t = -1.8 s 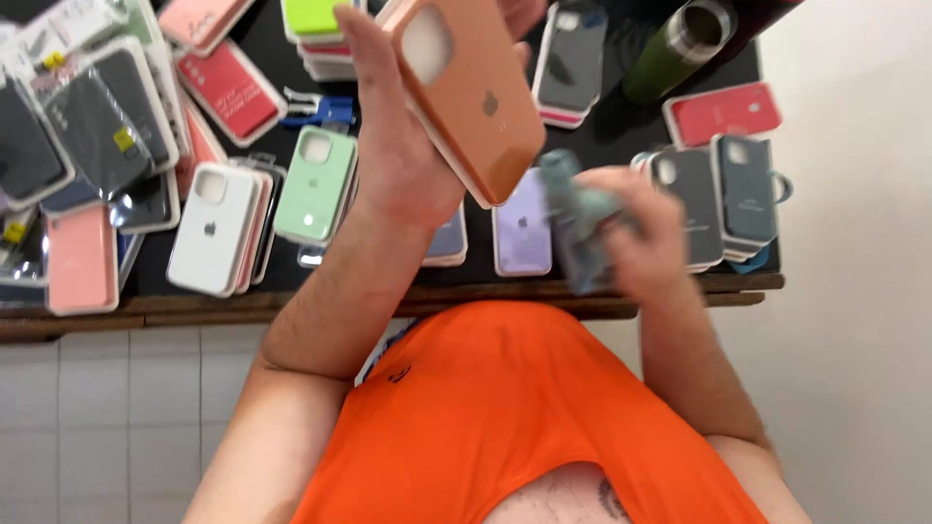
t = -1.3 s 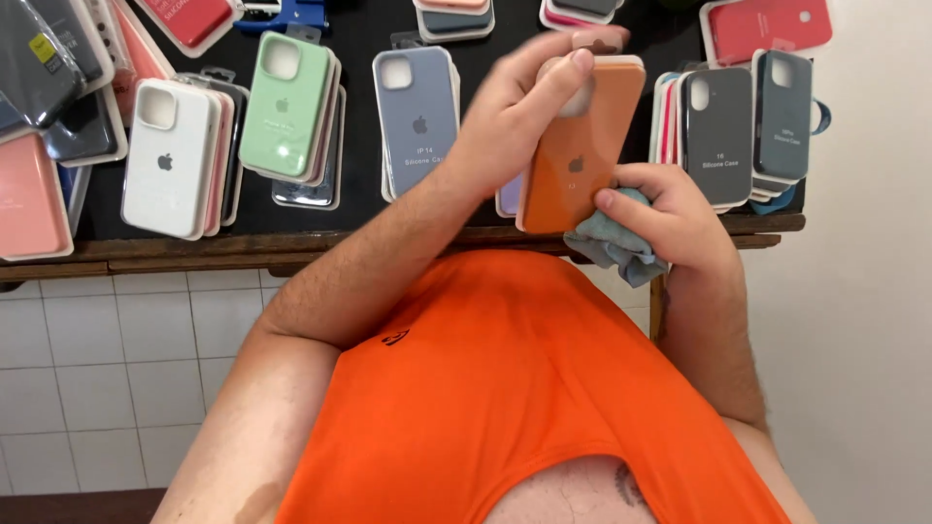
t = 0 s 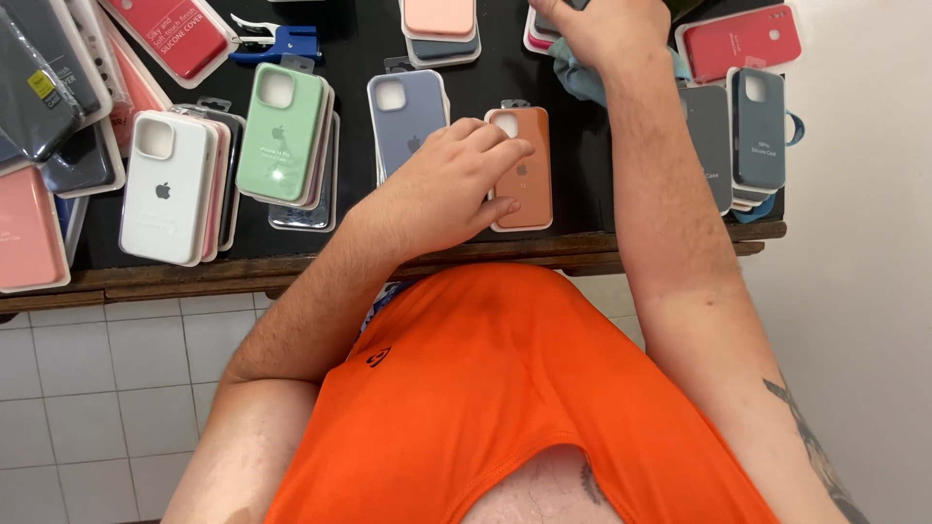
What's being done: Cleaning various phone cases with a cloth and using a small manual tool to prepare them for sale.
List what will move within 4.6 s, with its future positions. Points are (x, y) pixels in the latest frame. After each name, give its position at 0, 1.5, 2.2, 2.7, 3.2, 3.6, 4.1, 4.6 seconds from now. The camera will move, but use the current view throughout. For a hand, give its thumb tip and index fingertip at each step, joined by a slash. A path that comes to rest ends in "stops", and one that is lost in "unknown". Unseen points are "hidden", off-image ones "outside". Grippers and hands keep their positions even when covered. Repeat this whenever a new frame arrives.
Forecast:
orange phone case: (521, 169) hidden hidden hidden hidden (478, 162) stops
light blue cleaning cloth: (580, 73) (500, 134) (554, 253) (544, 268) (564, 261) (584, 147) (566, 150) (566, 150)
black phone case: (550, 19) (504, 18) (520, 120) (500, 171) (506, 158) (439, 192) (476, 247) (487, 229)
left hand: (509, 206)/(527, 155) outside (484, 9)/(609, 12) (458, 29)/(595, 49) (498, 103)/(505, 55) (460, 104)/(537, 107) (520, 150)/(547, 153) (512, 164)/(506, 144)
right hand: outside (476, 253)/(473, 164) (555, 217)/(552, 203) (555, 228)/(536, 211) (595, 224)/(575, 223) (588, 179)/(608, 125) (562, 202)/(565, 178) (588, 180)/(575, 181)

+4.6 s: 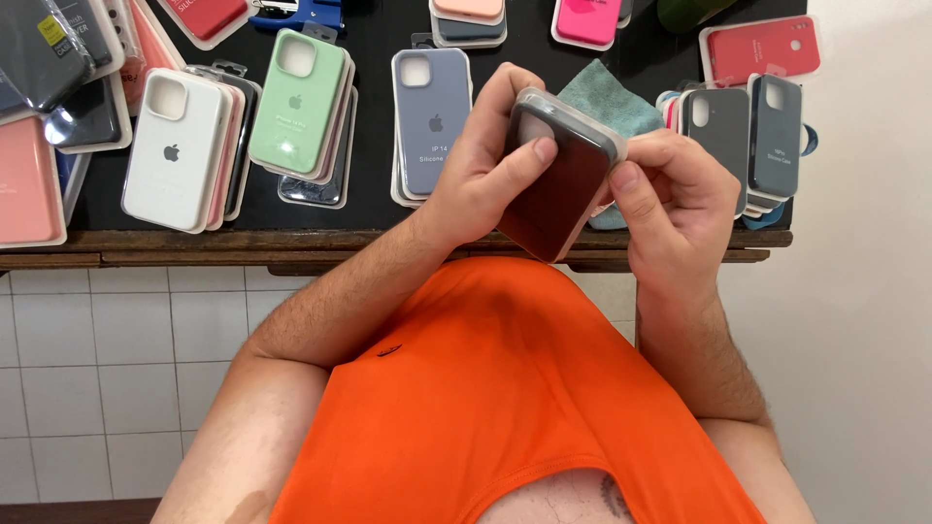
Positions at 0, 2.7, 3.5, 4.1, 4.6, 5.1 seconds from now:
black phone case: (561, 175) (302, 217) (347, 204) (333, 207) (339, 212) (334, 219)
blue stapler: (297, 13) (612, 87) (456, 217) (445, 210) (441, 216) (449, 226)
left hand: (549, 139)/(540, 120) (307, 207)/(283, 159) (350, 183)/(353, 152) (333, 182)/(344, 154) (341, 193)/(347, 155) (336, 200)/(344, 166)
right hand: (620, 163)/(604, 165) (659, 137)/(641, 104) (454, 236)/(454, 214) (450, 222)/(448, 202) (445, 225)/(444, 201) (451, 223)/(453, 204)

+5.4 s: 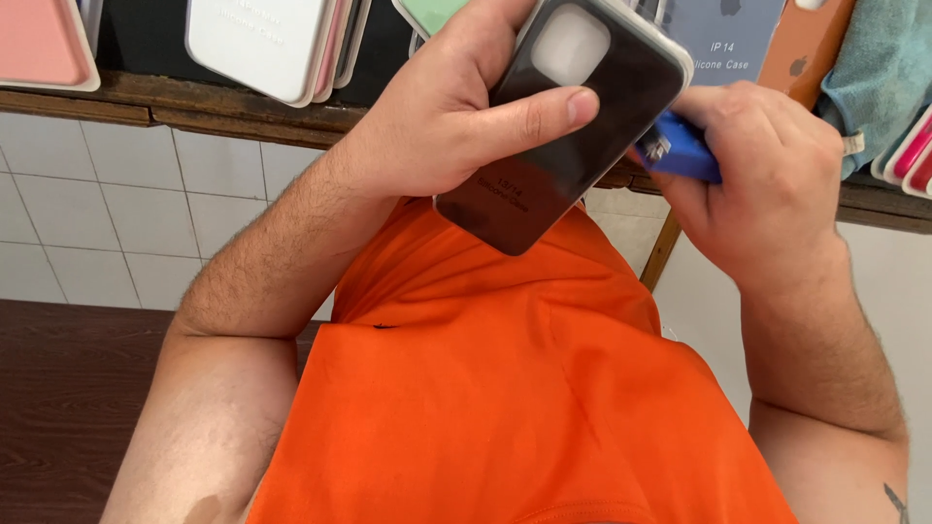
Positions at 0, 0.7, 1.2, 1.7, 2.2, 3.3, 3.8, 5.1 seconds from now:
black phone case: (561, 125) (551, 141) (541, 147) (535, 145) (538, 155) (527, 195) (527, 220) (564, 231)
blue stapler: (679, 148) (720, 146) (709, 148) (722, 157) (743, 152) (715, 173) (694, 186) (659, 211)
left hand: (586, 103)/(597, 38) (582, 128)/(607, 52) (577, 135)/(598, 53) (575, 144)/(597, 81) (578, 165)/(590, 112) (542, 196)/(554, 169) (547, 209)/(518, 211) (542, 189)/(518, 206)
right hand: (667, 133)/(670, 105) (669, 131)/(700, 106) (672, 127)/(695, 109) (688, 140)/(704, 117) (703, 141)/(727, 113) (672, 182)/(677, 146) (684, 156)/(680, 138) (638, 164)/(723, 172)

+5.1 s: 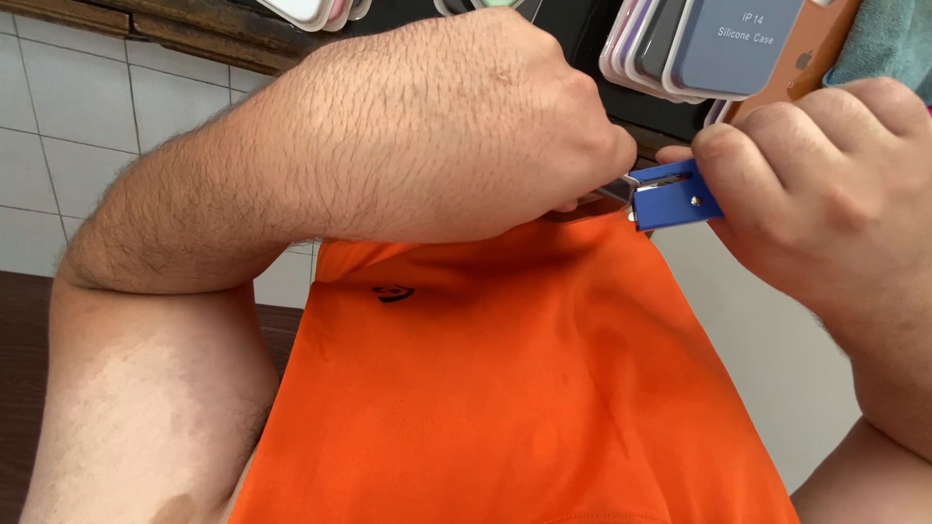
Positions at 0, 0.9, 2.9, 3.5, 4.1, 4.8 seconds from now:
black phone case: (590, 204) (588, 215) (551, 119) (556, 148) (565, 165) (544, 155)
blue stapler: (676, 196) (670, 207) (744, 218) (685, 201) (667, 218) (716, 201)
left hand: (572, 159)/(545, 176) (575, 185)/(540, 193) (578, 97)/(594, 7) (602, 169)/(652, 89) (610, 191)/(660, 108) (579, 172)/(626, 98)
right hand: (661, 147)/(739, 162) (651, 153)/(755, 187) (629, 249)/(664, 220) (666, 188)/(674, 154) (640, 183)/(702, 173) (696, 169)/(706, 146)

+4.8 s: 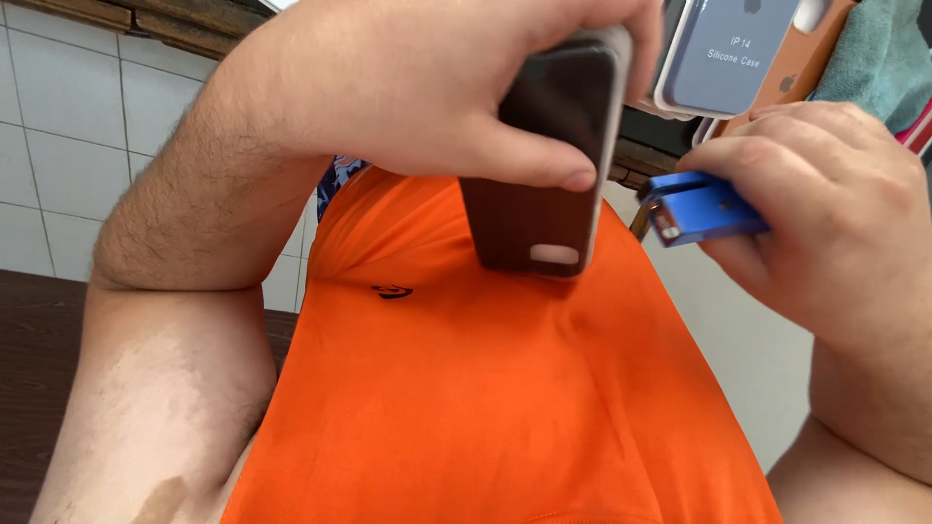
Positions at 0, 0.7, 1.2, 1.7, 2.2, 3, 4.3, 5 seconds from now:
light blue cleaning cloth: (878, 63) (878, 63) (878, 63) (878, 63) (878, 63) (878, 63) (878, 63) (889, 80)
black phone case: (542, 157) (664, 106) hidden hidden hidden outside outside outside
blue stapler: (702, 208) (786, 126) outside hidden hidden outside stops
left hand: (575, 175)/(621, 105) (558, 133)/(591, 72) (436, 77)/outside (391, 89)/outside outside (728, 185)/(763, 50) (754, 94)/(748, 32) outside
right hand: (684, 178)/(693, 156) (665, 125)/(729, 116) outside unknown

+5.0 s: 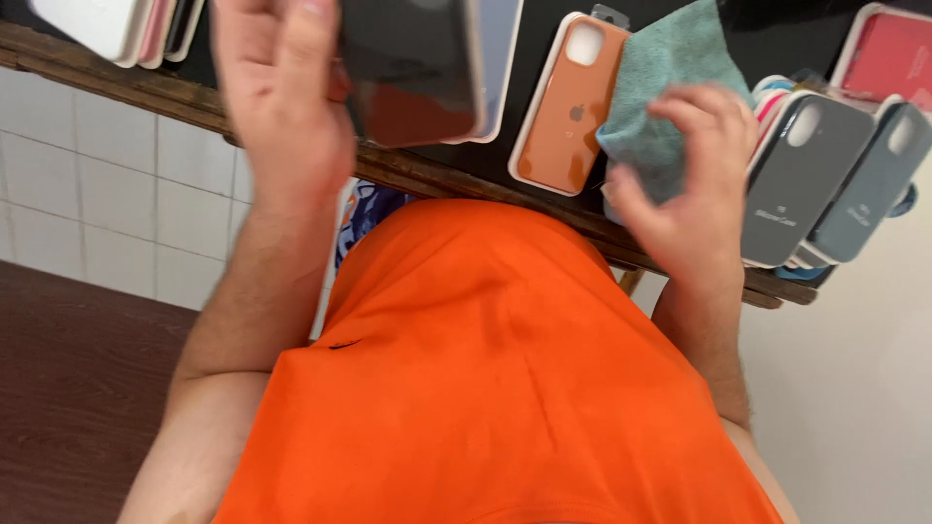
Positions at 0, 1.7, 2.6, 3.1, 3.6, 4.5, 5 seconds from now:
light blue cleaning cloth: (670, 99) (742, 168) (678, 120) (679, 122) (726, 108) (638, 253) (642, 253)
black phone case: (412, 58) (705, 224) (705, 224) (705, 224) (705, 224) hidden hidden
hot pink phone case: hidden hidden outside outside (665, 100) (601, 144) (601, 144)
right hand: (624, 167)/(649, 111) (742, 218)/(796, 159) (601, 256)/(684, 129) (621, 212)/(729, 92) (653, 206)/(710, 102) (686, 231)/(656, 212) (716, 233)/(674, 212)

